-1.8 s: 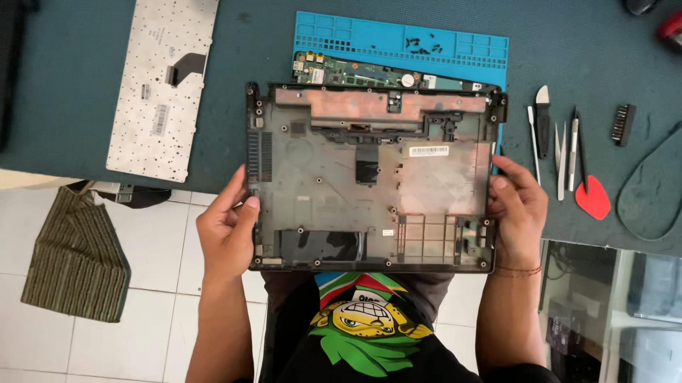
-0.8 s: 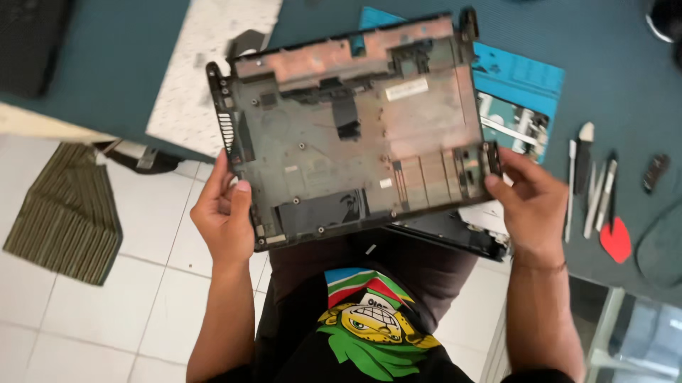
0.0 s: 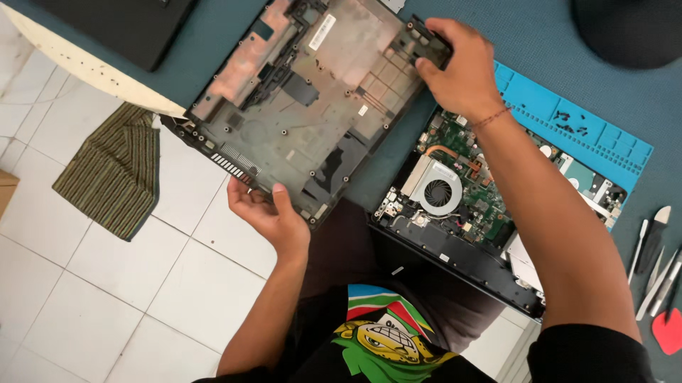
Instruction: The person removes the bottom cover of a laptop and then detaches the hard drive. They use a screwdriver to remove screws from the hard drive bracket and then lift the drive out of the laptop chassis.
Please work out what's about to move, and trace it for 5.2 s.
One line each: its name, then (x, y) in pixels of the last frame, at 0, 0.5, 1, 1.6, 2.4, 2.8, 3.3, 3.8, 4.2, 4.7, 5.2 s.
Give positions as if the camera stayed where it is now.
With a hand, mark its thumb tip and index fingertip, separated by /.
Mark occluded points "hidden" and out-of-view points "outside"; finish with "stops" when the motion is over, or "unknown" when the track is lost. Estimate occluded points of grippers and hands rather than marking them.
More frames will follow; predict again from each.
black laptop bottom cover: (311, 101) (315, 82) (319, 74) stops
silver optical drive: (522, 261) (522, 261) (522, 261) (522, 261) (522, 261) (522, 261) (522, 261) (522, 261) (522, 261) (522, 261) (534, 242)
left hand: (274, 190)/(237, 182) (302, 174)/(260, 170) (349, 216)/(313, 211) (445, 216)/(443, 164) (446, 234)/(448, 164) (445, 224)/(446, 164) (447, 218)/(448, 175) (517, 272)/(538, 240) (506, 260)/(538, 235) (508, 256)/(542, 228) (509, 257)/(545, 220)
right hand: (420, 58)/(428, 25) (425, 51)/(433, 12) (551, 211)/(569, 187) (560, 283)/(598, 277) (571, 274)/(602, 268) (566, 271)/(603, 265) (548, 272)/(604, 263) (524, 280)/(607, 260) (522, 282)/(611, 259) (525, 281)/(622, 261) (523, 278)/(623, 259)

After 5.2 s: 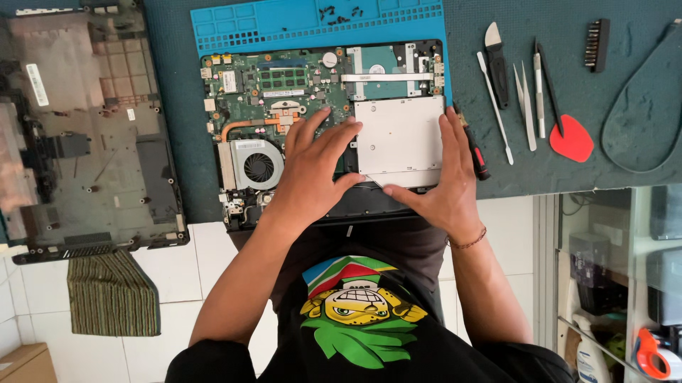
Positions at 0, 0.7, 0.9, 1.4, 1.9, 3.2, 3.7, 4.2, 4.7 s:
silver optical drive: (400, 140) (400, 142) (399, 141) (400, 141) (401, 142) (408, 140) (410, 139) (413, 141) (423, 141)
left hand: (363, 177)/(359, 125) (364, 179)/(358, 132) (361, 180)/(359, 125) (362, 181)/(365, 119) (362, 180)/(363, 125) (377, 177)/(370, 137) (376, 181)/(367, 134) (373, 178)/(372, 147) (373, 159)/(348, 154)
right hand: (384, 188)/(443, 116) (383, 193)/(443, 117) (385, 191)/(444, 119) (387, 190)/(442, 122) (395, 197)/(454, 119) (444, 160)/(459, 116) (434, 158)/(460, 117) (425, 159)/(461, 125) (453, 172)/(490, 135)

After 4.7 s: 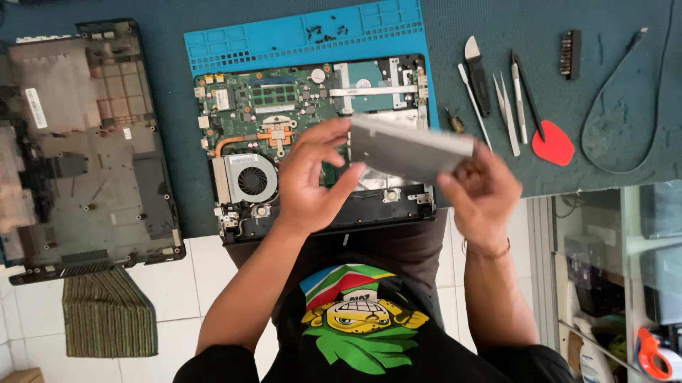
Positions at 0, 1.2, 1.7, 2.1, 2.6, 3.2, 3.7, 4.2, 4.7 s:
silver optical drive: (410, 149) (348, 174) (382, 140) (462, 26) outside outside outside stops
left hand: (363, 167)/(339, 164) (307, 195)/(265, 178) (343, 184)/(312, 127) (413, 113)/(406, 57) (446, 27)/outside (433, 44)/outside (301, 170)/(298, 169) (249, 221)/(228, 191) (264, 216)/(238, 189)
right hand: (442, 178)/(475, 141) (410, 198)/(428, 156) (429, 167)/(431, 144) (503, 65)/(507, 40) outside outside (424, 140)/(425, 140) stops

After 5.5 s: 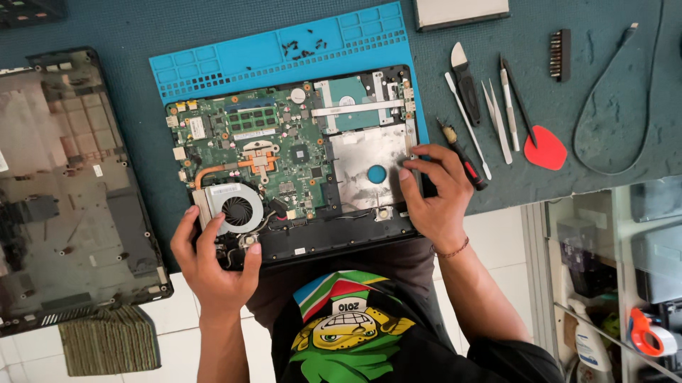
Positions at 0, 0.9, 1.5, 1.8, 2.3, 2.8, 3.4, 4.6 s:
left hand: (251, 244)/(220, 219) (320, 169)/(307, 146) (310, 121)/(308, 110) (310, 121)/(309, 115) (310, 120)/(309, 117) (306, 120)/(309, 121) (281, 129)/(287, 118) (237, 275)/(209, 256)
right hand: (406, 166)/(405, 165) (401, 113)/(406, 99) (402, 113)/(405, 101) (402, 111)/(406, 99) (403, 110)/(407, 100) (404, 110)/(406, 101) (402, 108)/(404, 101) (429, 224)/(430, 200)

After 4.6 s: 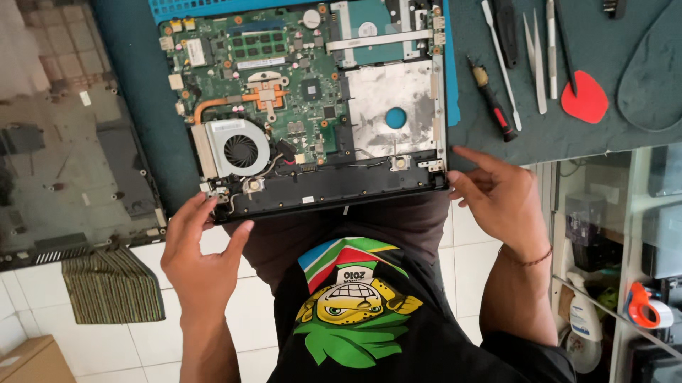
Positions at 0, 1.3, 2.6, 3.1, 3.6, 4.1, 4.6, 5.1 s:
left hand: (244, 221)/(214, 199) (223, 223)/(208, 212) (222, 225)/(214, 207) (224, 226)/(204, 204) (221, 224)/(210, 204) (221, 223)/(211, 202) (220, 223)/(211, 201) (222, 224)/(204, 202)
right hand: (452, 176)/(453, 152) (450, 160)/(457, 155) (445, 163)/(457, 160) (444, 162)/(456, 163) (443, 163)/(456, 162) (444, 162)/(456, 161) (444, 162)/(456, 161) (439, 151)/(455, 162)

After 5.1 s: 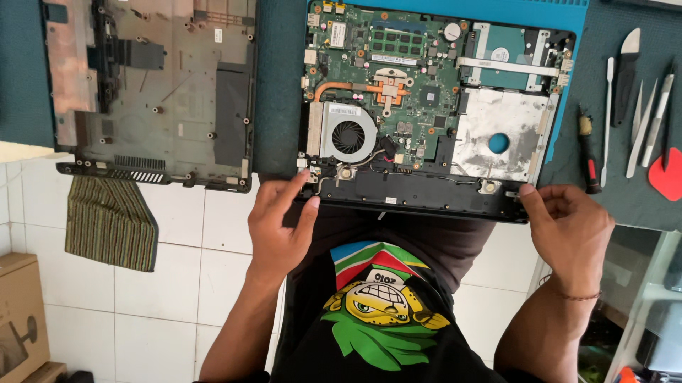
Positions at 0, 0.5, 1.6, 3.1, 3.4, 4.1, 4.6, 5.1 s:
laptop with exposed motherboard: (430, 112) (430, 112) (429, 115) (423, 103) (422, 106) (420, 124) (461, 84) (416, 112)
left hand: (313, 197)/(305, 172) (297, 193)/(290, 168) (303, 175)/(294, 151) (295, 160)/(281, 138) (298, 164)/(284, 138) (299, 171)/(288, 139) (305, 164)/(306, 151) (307, 147)/(290, 115)
right hand: (526, 187)/(536, 201) (528, 198)/(533, 201) (535, 199)/(540, 204) (522, 187)/(525, 181) (520, 187)/(522, 183) (524, 186)/(526, 194) (626, 137)/(628, 129) (520, 158)/(521, 172)

